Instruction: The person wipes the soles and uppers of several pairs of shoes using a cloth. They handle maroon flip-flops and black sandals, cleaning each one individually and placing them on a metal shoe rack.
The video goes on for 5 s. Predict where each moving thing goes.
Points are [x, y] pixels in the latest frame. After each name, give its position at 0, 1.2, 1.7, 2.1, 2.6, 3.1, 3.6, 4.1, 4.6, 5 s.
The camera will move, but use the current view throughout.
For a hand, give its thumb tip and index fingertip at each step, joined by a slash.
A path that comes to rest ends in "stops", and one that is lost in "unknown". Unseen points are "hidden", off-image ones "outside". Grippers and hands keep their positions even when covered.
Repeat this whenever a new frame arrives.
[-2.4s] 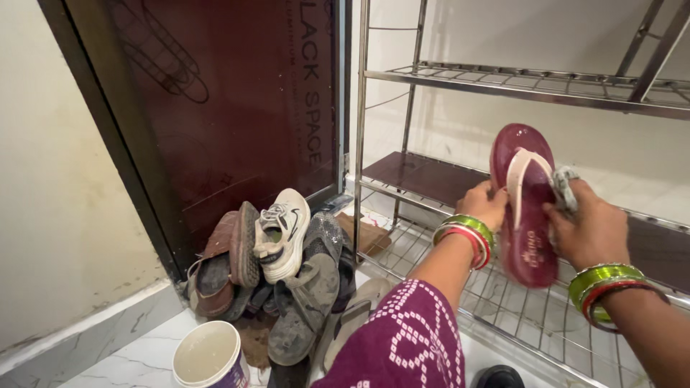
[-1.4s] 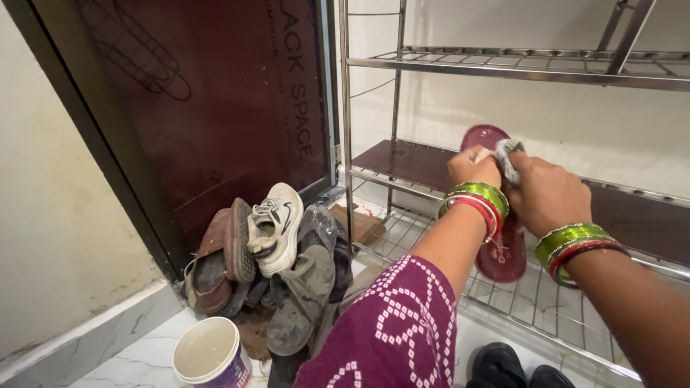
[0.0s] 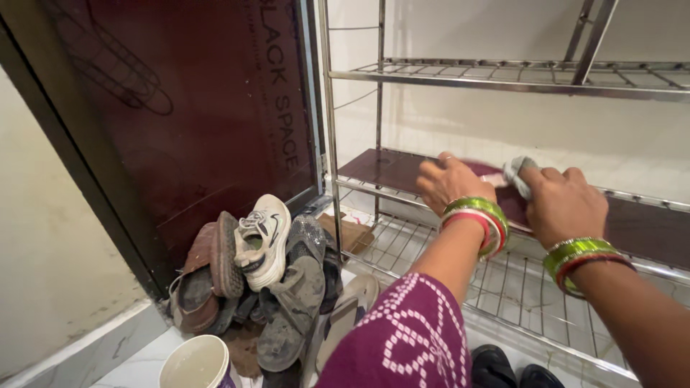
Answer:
maroon flip-flop with pale pink straps: [485, 185] [502, 201] [503, 195] [491, 213] [503, 194] [502, 184] [499, 189] [471, 183] [500, 209] [481, 207]
grey cleaning cloth: [519, 174] [557, 156] [527, 172] [516, 177] [560, 162] [522, 165] [523, 167] [502, 189] [509, 182] [505, 170]
left hand: [479, 185]/[441, 162] [506, 181]/[475, 182] [494, 180]/[465, 183] [516, 196]/[494, 181] [496, 191]/[461, 191] [489, 178]/[465, 195] [487, 190]/[463, 179] [451, 181]/[451, 181] [475, 201]/[473, 195] [455, 200]/[448, 198]
right hand: [538, 200]/[524, 177] [533, 190]/[553, 161] [518, 205]/[522, 175] [522, 210]/[513, 178] [531, 171]/[556, 168] [506, 186]/[537, 172] [515, 184]/[538, 173] [504, 225]/[505, 187] [513, 203]/[511, 177] [503, 193]/[507, 166]

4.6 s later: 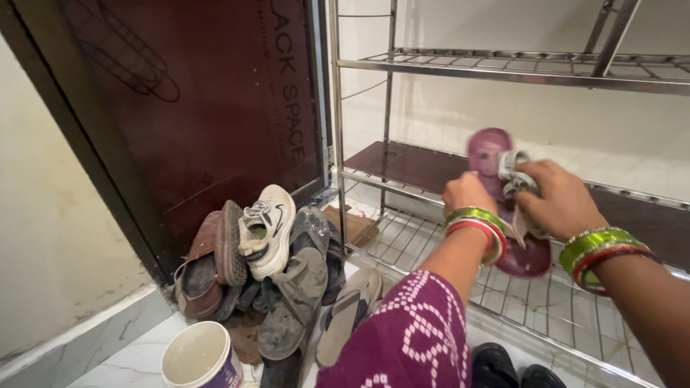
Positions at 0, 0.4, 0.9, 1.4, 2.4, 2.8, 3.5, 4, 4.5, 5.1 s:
maroon flip-flop with pale pink straps: [505, 203] [485, 201] [506, 196] [508, 193] [473, 170] [476, 191] [478, 190] [473, 198] [496, 166] [507, 204]
grey cleaning cloth: [515, 175] [511, 163] [532, 170] [516, 161] [513, 183] [522, 177] [528, 177] [523, 184] [517, 184] [579, 172]
left hand: [480, 194]/[477, 188] [458, 193]/[452, 191] [487, 179]/[476, 172] [501, 179]/[504, 184] [471, 160]/[474, 166] [501, 182]/[498, 180] [505, 166]/[496, 163] [497, 173]/[489, 162] [489, 164]/[490, 151] [517, 193]/[524, 186]
right hand: [519, 196]/[517, 169] [509, 186]/[514, 158] [517, 180]/[537, 181] [523, 190]/[516, 157] [523, 205]/[514, 171] [540, 196]/[525, 168] [534, 219]/[529, 195] [532, 229]/[528, 187] [531, 223]/[514, 188] [570, 179]/[594, 171]

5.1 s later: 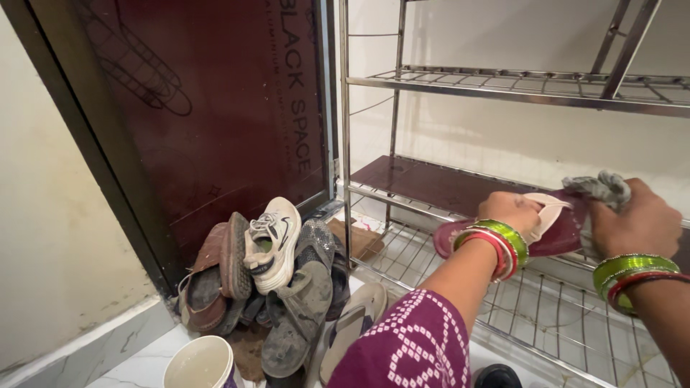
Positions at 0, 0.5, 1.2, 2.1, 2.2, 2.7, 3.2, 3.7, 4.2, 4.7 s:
maroon flip-flop with pale pink straps: [523, 224] [538, 246] [516, 217] [483, 179] [472, 181] [543, 210] [680, 213] outside outside outside
grey cleaning cloth: [598, 194] [590, 190] [529, 173] [504, 224] [518, 237] [581, 203] outside outside outside outside
left hand: [534, 215]/[541, 207] [527, 229]/[510, 225] [513, 183]/[511, 193] [476, 156]/[474, 169] [466, 153]/[464, 166] [528, 179]/[515, 187] [650, 243]/[626, 190] outside outside outside
right hand: [589, 201]/[614, 193] [591, 199]/[606, 195] [532, 200]/[537, 166] [522, 251]/[510, 220] [533, 259]/[526, 231] [564, 216]/[584, 218] outside outside outside outside

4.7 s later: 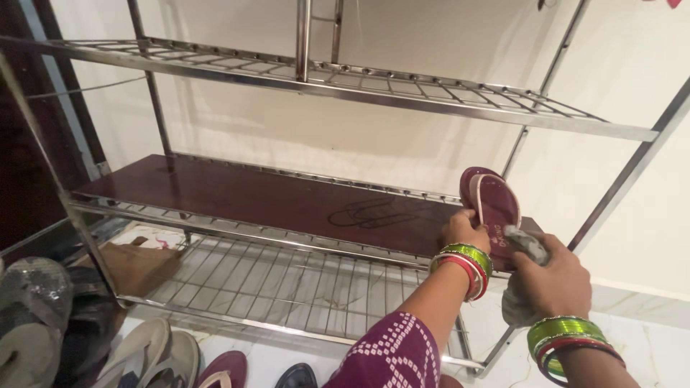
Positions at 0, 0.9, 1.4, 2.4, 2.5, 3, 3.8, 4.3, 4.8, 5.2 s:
maroon flip-flop with pale pink straps: [493, 213] [500, 229] [511, 229] [514, 229] [514, 230] [516, 232] [510, 241] hidden hidden hidden
grey cleaning cloth: [524, 264] [543, 282] [532, 277] [540, 276] [542, 275] [531, 265] [423, 205] [277, 187] [148, 212] [124, 247]
left hand: [484, 229]/[474, 216] [508, 253]/[499, 243] [513, 249]/[495, 240] [524, 265]/[502, 234] [525, 266]/[503, 235] [508, 257]/[503, 224] [405, 220]/[396, 199] [280, 199]/[269, 183] [162, 227]/[154, 212] [137, 260]/[135, 255]
right hand: [518, 256]/[533, 238] [527, 276]/[553, 271] [526, 282]/[540, 269] [536, 277]/[549, 266] [536, 278]/[550, 265] [526, 265]/[540, 256] [415, 217]/[434, 202] [271, 198]/[291, 178] [140, 223]/[161, 202] [113, 261]/[130, 235]

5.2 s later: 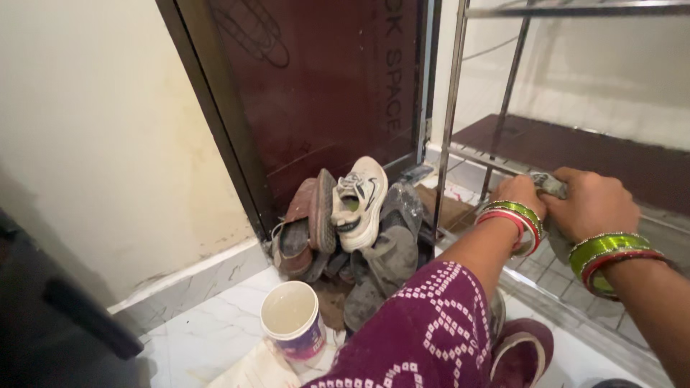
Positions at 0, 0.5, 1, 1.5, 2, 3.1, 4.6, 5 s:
grey cleaning cloth: [551, 188] [512, 229] [550, 300] [551, 326] [558, 328] [588, 257] outside outside
maroon flip-flop with pale pink straps: [520, 356] [520, 356] [520, 356] [519, 382] [526, 376] [548, 266] outside outside
left hand: [540, 203]/[529, 197] [510, 244]/[497, 234] [545, 307]/[537, 304] [528, 348]/[526, 336] [532, 349]/[524, 320] [570, 236]/[550, 214] outside outside
right hand: [543, 197]/[554, 178] [506, 241]/[509, 223] [536, 300]/[537, 296] [531, 321]/[540, 312] [544, 326]/[551, 318] [572, 255]/[581, 229] outside outside

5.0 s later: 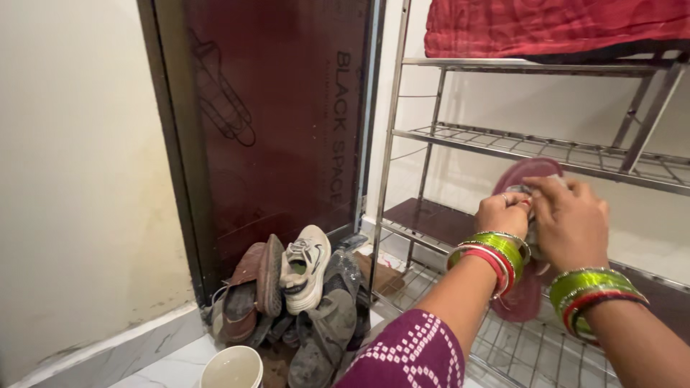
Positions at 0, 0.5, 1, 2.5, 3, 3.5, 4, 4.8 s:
grey cleaning cloth: [537, 216] [537, 199] [541, 209] [525, 217] [554, 220] [557, 242] [529, 218] [545, 253]
maroon flip-flop with pale pink straps: [523, 237] [529, 230] [521, 233] [516, 250] [533, 243] [524, 258] [510, 240] [496, 232]
left hand: [527, 202]/[529, 201] [523, 197]/[526, 197] [525, 198]/[526, 192] [519, 213]/[522, 212] [524, 206]/[525, 208] [529, 224]/[528, 226] [511, 196]/[519, 215] [486, 199]/[494, 207]
right hand: [534, 193]/[529, 180] [533, 204]/[538, 187] [544, 193]/[543, 180] [528, 229]/[515, 191] [556, 244]/[563, 214] [536, 245]/[566, 245] [534, 247]/[537, 210] [539, 259]/[545, 238]

